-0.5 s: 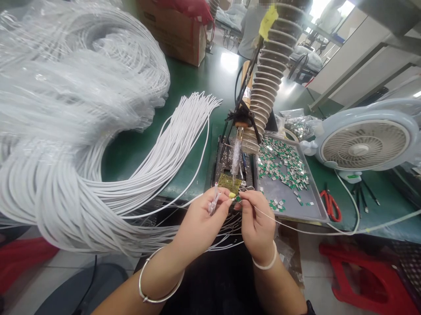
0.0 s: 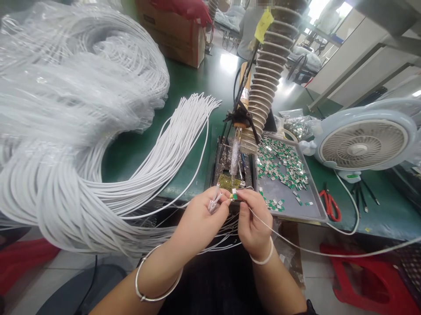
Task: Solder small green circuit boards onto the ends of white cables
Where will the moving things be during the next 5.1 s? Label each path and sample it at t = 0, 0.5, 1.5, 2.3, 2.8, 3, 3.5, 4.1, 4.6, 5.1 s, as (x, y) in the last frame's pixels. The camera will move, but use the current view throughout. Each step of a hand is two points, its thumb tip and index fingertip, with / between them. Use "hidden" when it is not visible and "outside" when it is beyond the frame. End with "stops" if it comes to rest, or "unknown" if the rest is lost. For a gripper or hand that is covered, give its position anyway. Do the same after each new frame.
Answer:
bunch of white cables: (214, 204) (213, 194) (211, 194) (223, 228) (227, 240) (225, 236) (215, 234) (209, 233) (212, 229) (201, 218)
solder wire: (275, 232) (275, 218) (276, 219) (303, 242) (314, 207) (317, 197) (322, 180) (318, 155) (315, 175) (346, 203)
small green circuit board: (234, 194) (232, 186) (232, 183) hidden hidden hidden hidden hidden hidden hidden
pile of green circuit boards: (280, 164) (280, 164) (280, 164) (280, 164) (278, 163) (272, 162) (271, 164) (265, 177) (273, 178) (285, 178)
left hand: (229, 201)/(231, 206) (228, 192)/(227, 198) (226, 190)/(228, 194) unknown
right hand: (243, 206)/(236, 195) (243, 202)/(237, 196) (242, 201)/(235, 194) (267, 217)/(260, 208) (300, 153)/(296, 152) (286, 156)/(287, 151) (270, 170)/(262, 166) (273, 146)/(274, 141) (271, 166)/(262, 164) (290, 188)/(278, 186)

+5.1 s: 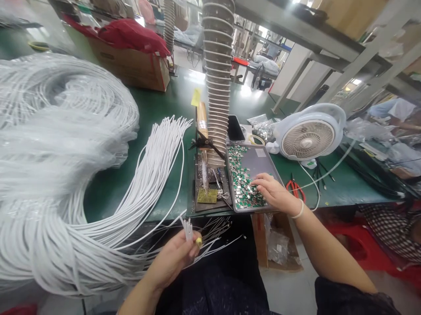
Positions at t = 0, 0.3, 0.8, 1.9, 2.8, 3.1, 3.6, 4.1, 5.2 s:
bunch of white cables: (188, 231) (190, 217) (190, 207) (196, 209) (195, 206) (196, 204) (195, 204) (195, 202) (195, 206)
solder wire: (296, 190) (282, 207) (278, 207) (249, 225) (245, 237) (245, 232) stops
small green circuit board: hidden hidden hidden (211, 208) (209, 203) (211, 201) (210, 200) (210, 197) (209, 203)
left hand: (195, 238)/(199, 240) (201, 223)/(202, 221) (203, 209)/(200, 210) (211, 208)/(211, 209) (207, 203)/(207, 204) (207, 203)/(208, 203) (207, 202)/(208, 202) (206, 200)/(207, 199) (205, 204)/(206, 206)
right hand: (257, 187)/(250, 187) (243, 193)/(239, 195) (243, 192)/(236, 192) (217, 212)/(214, 209) (223, 220)/(218, 208) (221, 216)/(212, 209) (220, 216)/(211, 208) (218, 213)/(209, 205) (221, 214)/(212, 204)

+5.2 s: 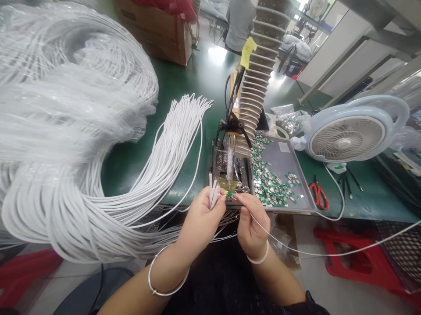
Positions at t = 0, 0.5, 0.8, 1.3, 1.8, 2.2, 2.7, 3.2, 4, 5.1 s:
solder wire: (270, 235) (272, 215) (271, 212) (270, 213) (270, 215) (270, 215) (269, 217) stops
right hand: (243, 209)/(237, 198) (235, 200)/(231, 198) (235, 196)/(231, 194) (235, 196)/(231, 193) (234, 198)/(230, 195) (235, 197)/(232, 194) (234, 200)/(230, 197) (237, 198)/(229, 197) (242, 202)/(233, 198) (239, 205)/(230, 201)

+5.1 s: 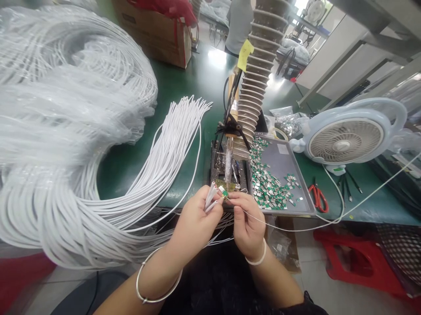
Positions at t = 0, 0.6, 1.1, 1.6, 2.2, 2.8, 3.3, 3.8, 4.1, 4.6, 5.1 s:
bunch of white cables: (211, 198) (206, 210) (209, 202) (213, 204) (217, 210) (219, 215) (216, 214) (212, 208) (211, 202) (210, 199) (210, 197)
solder wire: (267, 224) (295, 225) (292, 197) (289, 218) (276, 226) (275, 229) (275, 226) (272, 237) (273, 234) (271, 229) (270, 228)
small green circuit board: hidden hidden hidden (249, 201) (235, 203) (234, 206) (235, 206) (231, 203) (231, 198) (230, 193) (230, 192)
left hand: (220, 199)/(221, 204) (219, 206)/(225, 210) (220, 201)/(223, 206) (225, 202)/(221, 205) (232, 205)/(233, 206) (231, 211)/(232, 219) (230, 208)/(231, 214) (226, 204)/(226, 211) (226, 200)/(228, 201) (225, 196)/(226, 198) (226, 195)/(228, 194)
right hand: (237, 208)/(228, 204) (264, 198)/(256, 192) (259, 187)/(254, 189) (255, 200)/(251, 200) (242, 205)/(239, 204) (241, 207)/(237, 209) (240, 206)/(237, 206) (250, 212)/(241, 201) (247, 215)/(243, 205) (241, 210)/(233, 204) (240, 208)/(232, 202)

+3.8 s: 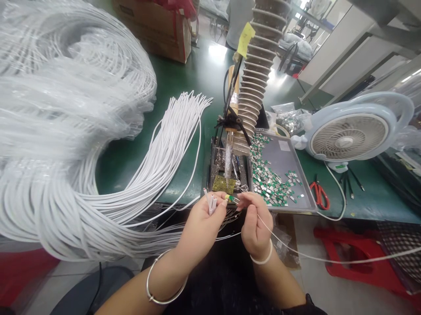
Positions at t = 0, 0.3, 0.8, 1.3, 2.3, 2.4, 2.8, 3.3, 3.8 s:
bunch of white cables: (212, 204) (210, 198) (210, 194) (209, 193) (208, 199) (209, 201) (210, 203) (208, 193) (209, 189)
solder wire: (272, 233) (273, 230) (271, 225) (271, 224) (272, 226) (270, 224) (268, 231) (269, 213) (269, 212)
small green circuit board: (231, 199) (230, 194) (230, 189) (230, 187) (230, 196) (230, 197) (228, 197) (225, 188) (226, 184)
left hand: (226, 200)/(225, 207) (226, 195)/(227, 197) (225, 192)/(226, 194) (225, 191)/(227, 190) (226, 197)/(224, 204) (227, 200)/(225, 205) (229, 202)/(226, 210) (225, 194)/(221, 203) (225, 189)/(222, 196)
right hand: (249, 208)/(241, 197) (247, 211)/(243, 200) (240, 206)/(233, 199) (240, 204)/(232, 198) (242, 203)/(234, 194) (239, 202)/(230, 197) (237, 205)/(228, 199) (239, 203)/(231, 199) (239, 200)/(231, 194)

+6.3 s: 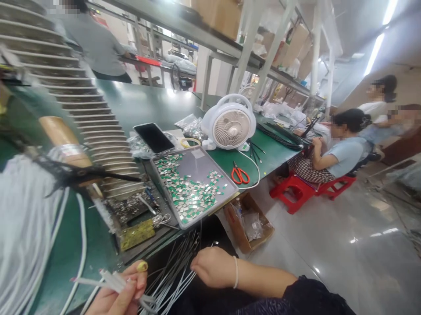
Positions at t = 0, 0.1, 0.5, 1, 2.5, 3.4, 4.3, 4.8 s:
bunch of white cables: hidden hidden (104, 290) (108, 278) (116, 271) (109, 268) (103, 268) (108, 271)
solder wire: hidden hidden (224, 210) (224, 220) (186, 263) (180, 256) (176, 260) (177, 262)
small green circuit board: hidden hidden hidden hidden (144, 248) (133, 246) (130, 244) (131, 248)
right hand: (194, 270)/(192, 272) (192, 268)/(190, 272) (196, 217)/(184, 218) (188, 205)/(185, 209) (162, 246)/(144, 238) (150, 255)/(128, 259) (146, 254)/(122, 259) (147, 255)/(124, 260)

